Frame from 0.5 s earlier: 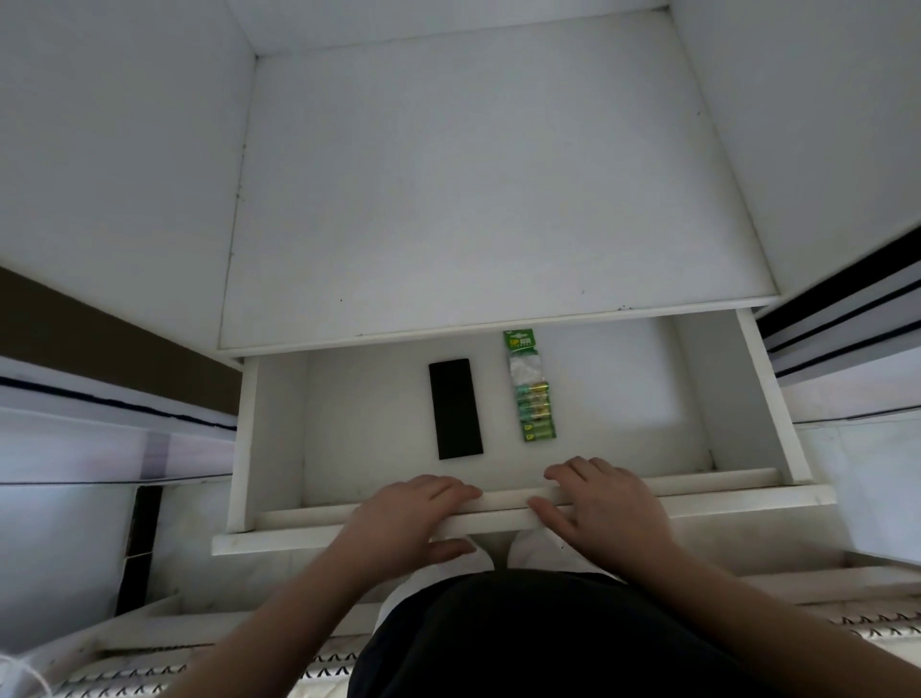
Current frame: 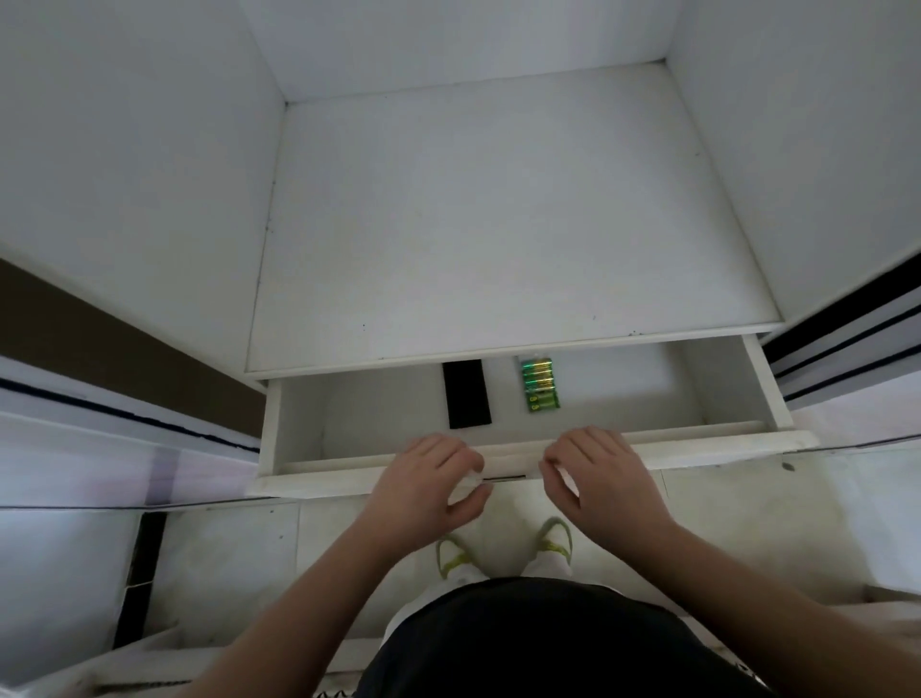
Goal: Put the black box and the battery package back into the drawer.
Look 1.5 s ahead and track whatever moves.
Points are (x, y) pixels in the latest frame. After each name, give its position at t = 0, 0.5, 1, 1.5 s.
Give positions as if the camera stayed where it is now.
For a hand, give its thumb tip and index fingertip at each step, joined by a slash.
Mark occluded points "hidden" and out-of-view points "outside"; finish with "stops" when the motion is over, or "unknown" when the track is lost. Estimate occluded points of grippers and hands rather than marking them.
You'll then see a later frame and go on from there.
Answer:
white wooden drawer: (515, 461) (502, 424) (488, 375) (484, 373)
left hand: (484, 480)/(473, 472) (456, 498)/(454, 444) (446, 427)/(436, 385) (414, 427)/(405, 379)
right hand: (548, 462)/(551, 464) (548, 471)/(554, 439) (533, 425)/(545, 380) (495, 417)/(507, 372)

